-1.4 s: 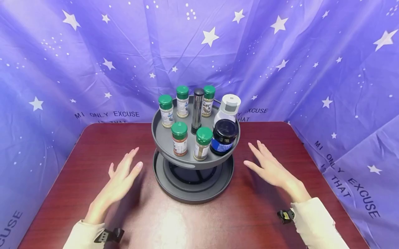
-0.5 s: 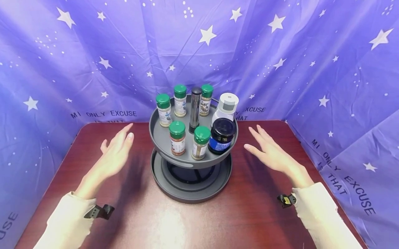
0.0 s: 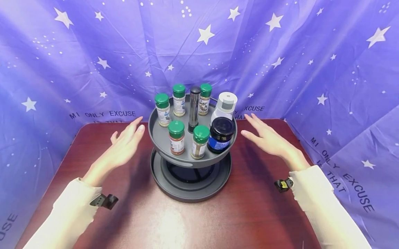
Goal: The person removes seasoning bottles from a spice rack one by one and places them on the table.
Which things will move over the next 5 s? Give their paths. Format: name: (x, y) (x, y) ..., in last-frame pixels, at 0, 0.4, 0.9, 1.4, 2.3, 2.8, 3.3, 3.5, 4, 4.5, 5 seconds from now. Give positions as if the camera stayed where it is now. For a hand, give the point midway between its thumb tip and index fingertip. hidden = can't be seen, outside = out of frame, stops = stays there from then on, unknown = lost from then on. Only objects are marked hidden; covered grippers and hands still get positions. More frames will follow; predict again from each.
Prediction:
left hand: (146, 120) (145, 111) (148, 108) (156, 106) (163, 113) stops
right hand: (250, 123) (248, 110) (239, 99) (232, 104) (227, 110) unknown

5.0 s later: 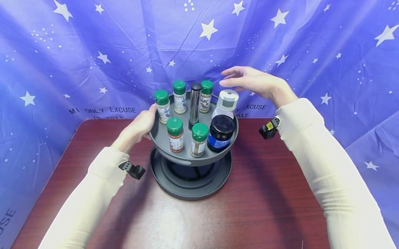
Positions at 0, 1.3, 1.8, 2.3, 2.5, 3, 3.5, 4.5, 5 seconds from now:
green-capped spice bottle: (206, 97) (205, 97) (205, 99) (205, 98) (208, 94) (214, 87) (224, 81) (244, 85) (252, 98)
right hand: (226, 78) (203, 94) (207, 98) (208, 94) (210, 90) (217, 85) (228, 77) (248, 83) (256, 94)

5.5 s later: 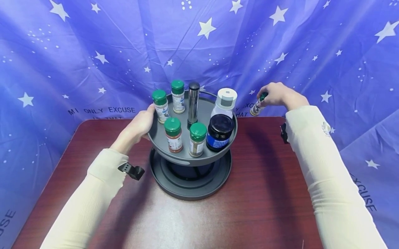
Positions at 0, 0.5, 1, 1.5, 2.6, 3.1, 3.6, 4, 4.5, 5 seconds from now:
green-capped spice bottle: (259, 104) (259, 115) (260, 124) (258, 129) (257, 135) stops
right hand: (263, 102) (263, 113) (265, 122) (264, 127) (263, 132) (263, 130) (262, 130) (263, 127) (274, 117) (271, 108)

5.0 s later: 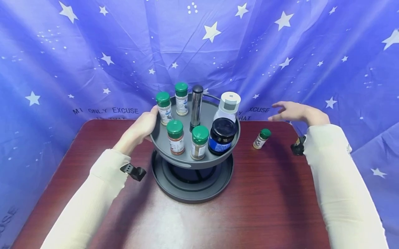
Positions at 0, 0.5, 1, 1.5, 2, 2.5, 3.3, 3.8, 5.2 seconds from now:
white salt shaker with gray top: (227, 109) (227, 109) (227, 109) (227, 109) (227, 109) (227, 109) (226, 109) (226, 109) (236, 102)
right hand: (274, 112) (270, 93) (267, 84) (255, 89) (243, 96) (233, 101) (226, 110) (229, 112) (238, 96)

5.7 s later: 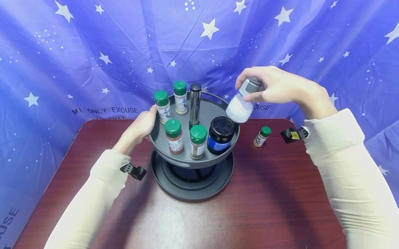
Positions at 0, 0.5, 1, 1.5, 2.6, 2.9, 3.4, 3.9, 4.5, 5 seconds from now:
white salt shaker with gray top: (244, 100) (255, 96) (262, 100) (267, 103) (283, 108) (287, 112) (288, 120) (285, 125) (284, 130) (279, 134)
right hand: (247, 92) (258, 90) (264, 94) (270, 98) (287, 105) (291, 108) (293, 116) (290, 121) (288, 125) (285, 128)

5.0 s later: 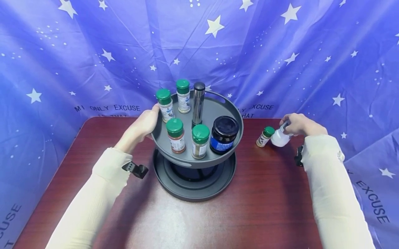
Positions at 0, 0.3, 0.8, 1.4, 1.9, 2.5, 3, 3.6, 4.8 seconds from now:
right hand: (289, 128) (286, 130) (285, 131) (283, 131) (281, 131) (285, 124) (285, 119) (282, 108) (265, 109)

